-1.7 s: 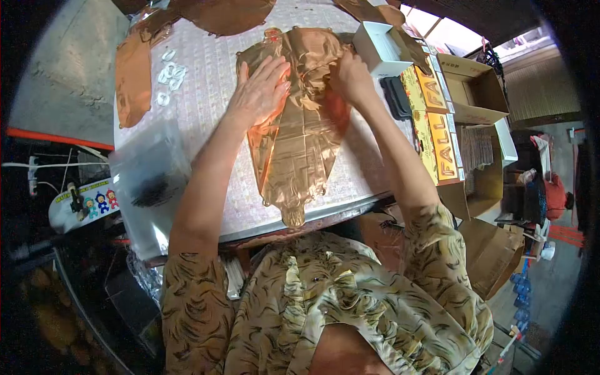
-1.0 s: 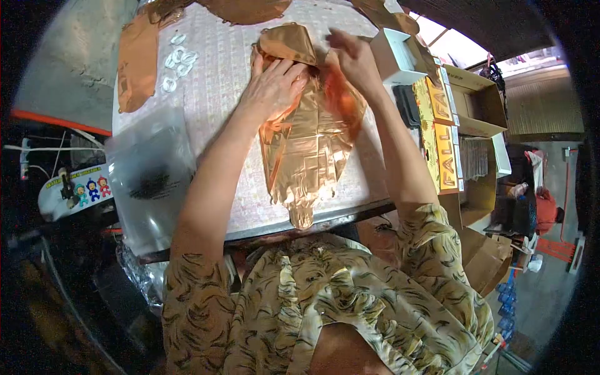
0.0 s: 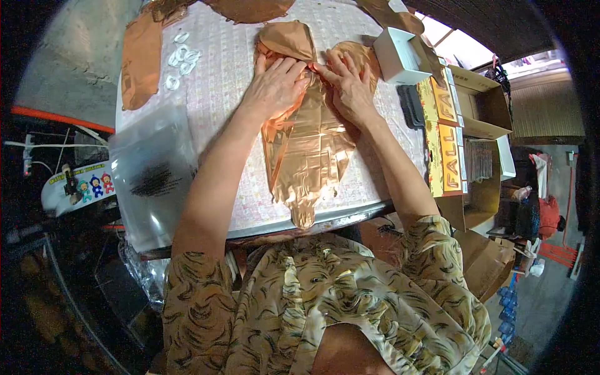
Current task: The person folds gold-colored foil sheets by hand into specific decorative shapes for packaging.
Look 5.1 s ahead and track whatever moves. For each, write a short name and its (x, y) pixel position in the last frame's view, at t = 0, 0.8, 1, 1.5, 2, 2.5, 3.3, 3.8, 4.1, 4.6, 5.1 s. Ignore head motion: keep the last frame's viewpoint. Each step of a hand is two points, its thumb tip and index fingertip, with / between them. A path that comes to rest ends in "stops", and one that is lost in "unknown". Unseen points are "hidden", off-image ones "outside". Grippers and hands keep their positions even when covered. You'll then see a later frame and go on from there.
left hand: (304, 81)/(301, 65) (281, 60)/(282, 45) (299, 71)/(310, 57) (305, 79)/(308, 67) stops
right hand: (329, 83)/(316, 65) (327, 82)/(312, 62) (328, 82)/(312, 63) (332, 81)/(314, 65) (327, 57)/(309, 42) (319, 39)/(308, 19) (331, 83)/(312, 60) (341, 76)/(318, 59) (336, 83)/(313, 67) (332, 91)/(315, 71) (340, 79)/(313, 58)

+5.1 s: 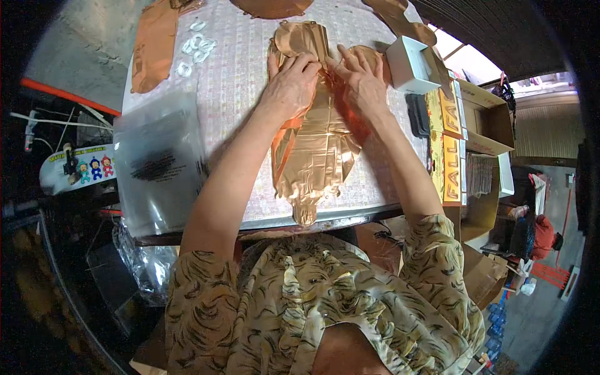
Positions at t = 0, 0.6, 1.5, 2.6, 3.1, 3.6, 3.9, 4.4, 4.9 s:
left hand: (315, 77)/(317, 66) (313, 80)/(318, 66) (310, 81)/(325, 67) (308, 85)/(312, 72) (314, 78)/(318, 53) (316, 75)/(321, 52) (312, 73)/(319, 54) (314, 81)/(324, 54) (303, 89)/(301, 86)
right hand: (351, 82)/(327, 59) (340, 50)/(325, 31) (357, 95)/(344, 76) (377, 95)/(371, 75) (324, 101)/(333, 76) (314, 105)/(326, 80) (313, 106)/(325, 81) (351, 102)/(353, 85) (341, 125)/(347, 104)

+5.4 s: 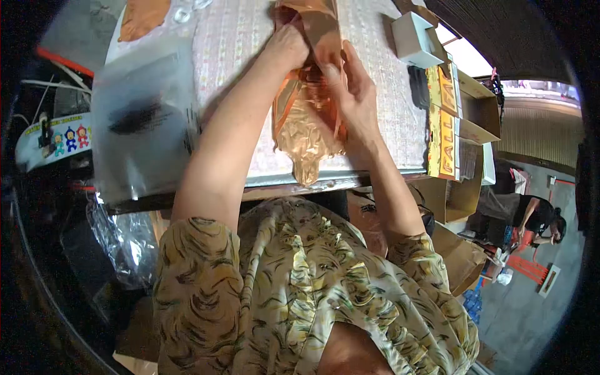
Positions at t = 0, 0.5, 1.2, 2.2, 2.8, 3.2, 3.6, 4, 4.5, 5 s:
gold foil balloon sheet: (309, 75) (312, 70) (311, 67) (312, 62) (307, 66) (305, 67) (312, 71) (321, 73) (315, 77) (314, 77)
left hand: (319, 39)/(331, 16) (322, 39)/(332, 20) (321, 31)/(330, 12) outside (339, 26)/(331, 13) stops
right hand: (337, 66)/(346, 44) (328, 56)/(344, 37) (319, 61)/(331, 40) (317, 60)/(332, 38) (316, 61)/(332, 37) (304, 68)/(314, 39) (289, 125)/(273, 90) (304, 210)/(287, 174) (319, 170)/(324, 134) (349, 133)/(343, 113)

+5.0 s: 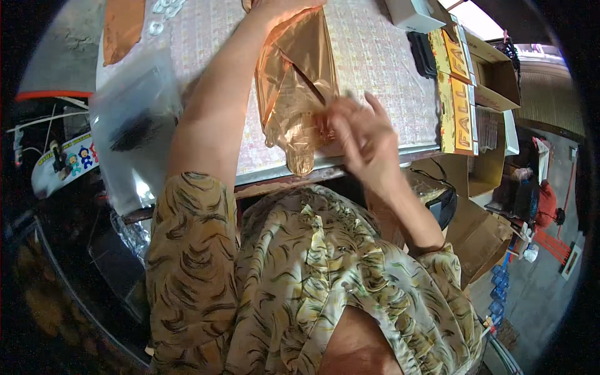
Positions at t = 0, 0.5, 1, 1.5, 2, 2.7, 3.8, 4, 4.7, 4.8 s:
gold foil balloon sheet: (296, 61) (296, 63) (298, 58) (298, 56) (290, 47) stops
left hand: (322, 2)/outside (322, 2)/outside (310, 42)/(306, 29) (305, 139)/(311, 109) (238, 2)/outside outside outside outside (309, 8)/outside (309, 10)/outside
right hand: (339, 117)/(330, 96) (285, 48)/(301, 17) (287, 50)/(301, 19) (286, 46)/(300, 17) (284, 50)/(294, 18) (286, 50)/(300, 15) (286, 54)/(288, 21) (283, 54)/(286, 23) (281, 56)/(283, 23) (281, 59)/(282, 23)

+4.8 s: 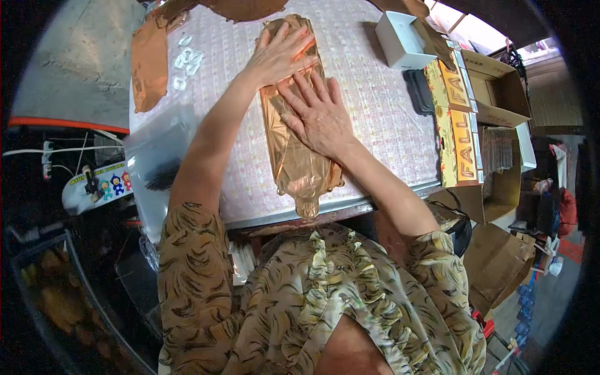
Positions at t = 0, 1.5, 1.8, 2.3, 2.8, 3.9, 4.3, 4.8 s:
gold foil balloon sheet: (296, 101) (298, 104) (297, 105) (296, 102) (286, 54) (284, 60) (282, 59) (279, 62)
left hand: (310, 64)/(313, 35) (269, 92)/(280, 68) (263, 117)/(291, 102) (280, 113)/(298, 98) (274, 77)/(279, 82) (267, 98)/(260, 102) (267, 99)/(260, 104) (264, 96)/(256, 106)
right hand: (287, 116)/(285, 84) (329, 109)/(305, 101) (330, 108)/(305, 101) (334, 103)/(310, 88) (324, 91)/(322, 82) (316, 83)/(327, 76) (288, 82)/(298, 49) (288, 78)/(306, 49)

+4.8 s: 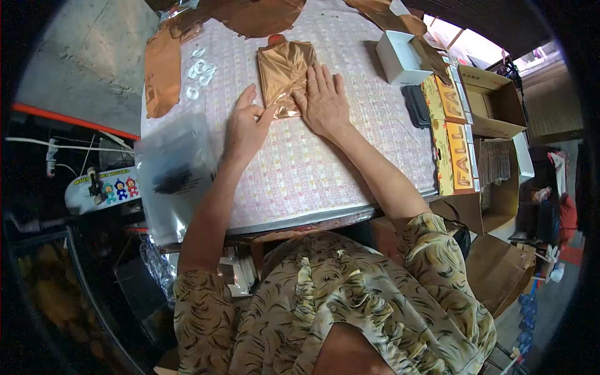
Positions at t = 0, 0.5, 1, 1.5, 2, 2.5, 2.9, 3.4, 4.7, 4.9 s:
left hand: (273, 109)/(265, 118) (285, 104)/(282, 76) (289, 109)/(282, 78) (280, 78)/(277, 59) (286, 104)/(277, 75) (272, 111)/(260, 80) (260, 104)/(250, 77) (287, 85)/(280, 60) (288, 85)/(278, 60) (277, 74)/(267, 48)
right hand: (295, 93)/(312, 67) (296, 92)/(312, 67) (290, 78)/(309, 56) (292, 72)/(310, 50) (293, 72)/(311, 51) unknown

